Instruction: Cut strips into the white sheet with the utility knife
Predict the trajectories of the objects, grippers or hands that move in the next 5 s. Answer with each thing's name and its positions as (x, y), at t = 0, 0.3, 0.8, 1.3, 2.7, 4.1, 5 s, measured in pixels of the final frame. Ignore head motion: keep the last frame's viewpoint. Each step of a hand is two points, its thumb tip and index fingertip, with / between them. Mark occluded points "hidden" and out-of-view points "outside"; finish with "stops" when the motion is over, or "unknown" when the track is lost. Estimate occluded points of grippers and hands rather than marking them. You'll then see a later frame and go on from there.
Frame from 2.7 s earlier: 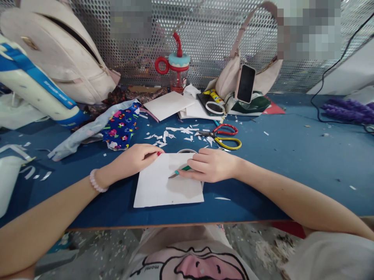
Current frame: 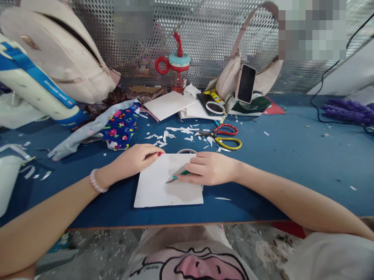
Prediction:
white sheet: (169, 180) (169, 180) (169, 180) (169, 180) (173, 153) (171, 147) (171, 148)
green utility knife: (182, 174) (182, 175) (183, 174) (190, 169) (187, 158) (191, 148) (186, 164)
left hand: (160, 154)/(165, 155) (160, 154)/(165, 156) (160, 154)/(164, 156) (160, 154)/(165, 156) (151, 139)/(157, 136) (148, 139)/(154, 134) (150, 137)/(154, 135)
right hand: (186, 175)/(176, 176) (186, 175)/(177, 176) (188, 174)/(177, 176) (189, 172)/(176, 172) (191, 159)/(189, 158) (198, 149)/(193, 150) (194, 162)/(195, 163)

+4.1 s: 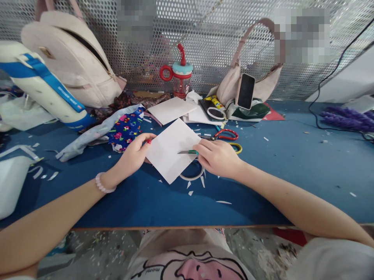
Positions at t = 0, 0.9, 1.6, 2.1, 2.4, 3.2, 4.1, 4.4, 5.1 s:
white sheet: (174, 150) (174, 151) (176, 167) (177, 169) (176, 169) (176, 170) stops
green utility knife: (193, 152) (188, 167) (188, 160) (189, 163) (189, 163) (189, 164) (188, 165) (188, 166) (188, 169)
left hand: (152, 143)/(157, 138) (154, 141)/(157, 139) (156, 148)/(164, 147) stops
right hand: (200, 152)/(195, 153) (196, 165)/(196, 166) (198, 159)/(186, 158) (198, 163)/(185, 162) (198, 163)/(185, 162) (198, 164)/(185, 162) (198, 165)/(185, 163) (198, 166)/(184, 165) (197, 169)/(183, 168)

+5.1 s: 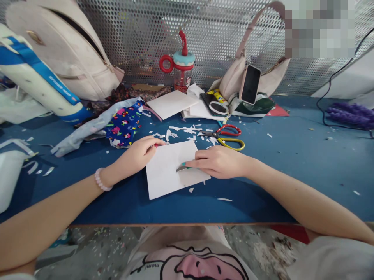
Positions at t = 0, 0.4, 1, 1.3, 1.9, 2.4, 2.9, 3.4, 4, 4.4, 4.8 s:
white sheet: (175, 169) (175, 169) (175, 169) (175, 169) (174, 166) (176, 167) (178, 165) (176, 169) (179, 177) stops
green utility knife: (189, 166) (189, 168) (189, 171) (189, 172) (191, 179) (185, 195) (182, 203) (185, 176) (191, 147) (191, 149) (190, 151)
left hand: (156, 145)/(165, 145) (156, 146)/(164, 146) (156, 145)/(165, 146) (156, 145)/(165, 146) (155, 144)/(163, 145) (156, 144)/(164, 145) (156, 143)/(165, 144) (158, 146)/(167, 146) (160, 150)/(169, 151) stops
right hand: (199, 165)/(184, 165) (199, 167)/(184, 167) (199, 169)/(184, 170) (200, 171)/(184, 171) (197, 175)/(184, 173) (188, 191)/(176, 185) (185, 195)/(170, 188) (188, 176)/(181, 168) (199, 149)/(187, 145) (198, 150)/(187, 147) (197, 153)/(187, 149)

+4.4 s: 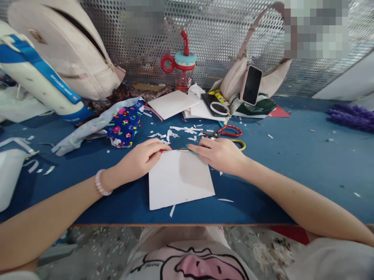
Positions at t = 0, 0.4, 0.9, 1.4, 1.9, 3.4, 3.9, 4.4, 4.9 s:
white sheet: (181, 178) (180, 178) (174, 189) stops
green utility knife: (192, 149) (191, 151) (190, 171) (193, 174) stops
left hand: (160, 150)/(170, 151) (161, 150)/(171, 151) (168, 157)/(174, 161) stops
right hand: (199, 151)/(188, 147) (198, 153)/(188, 149) (193, 171)/(184, 172) (192, 178)/(187, 175) (192, 177)/(187, 173) (197, 171)/(185, 175) (192, 177)/(184, 175) (192, 175)/(185, 172) (191, 179)/(186, 175)

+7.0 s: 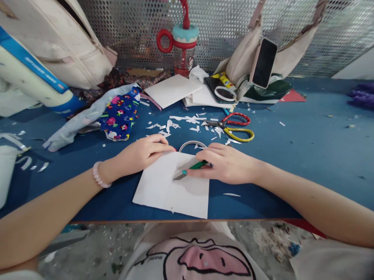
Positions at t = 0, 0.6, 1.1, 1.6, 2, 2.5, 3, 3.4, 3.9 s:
green utility knife: (195, 166) (195, 167) (196, 166) (196, 164) (196, 161) (197, 158) (198, 156) (202, 146) (194, 170)
right hand: (192, 174)/(194, 165) (197, 170)/(188, 169) (194, 171)/(191, 167) (196, 167)/(188, 165) (198, 164)/(187, 163) (200, 161)/(187, 161) (202, 158)/(188, 159) (207, 148)/(191, 149) (197, 173)/(182, 173)

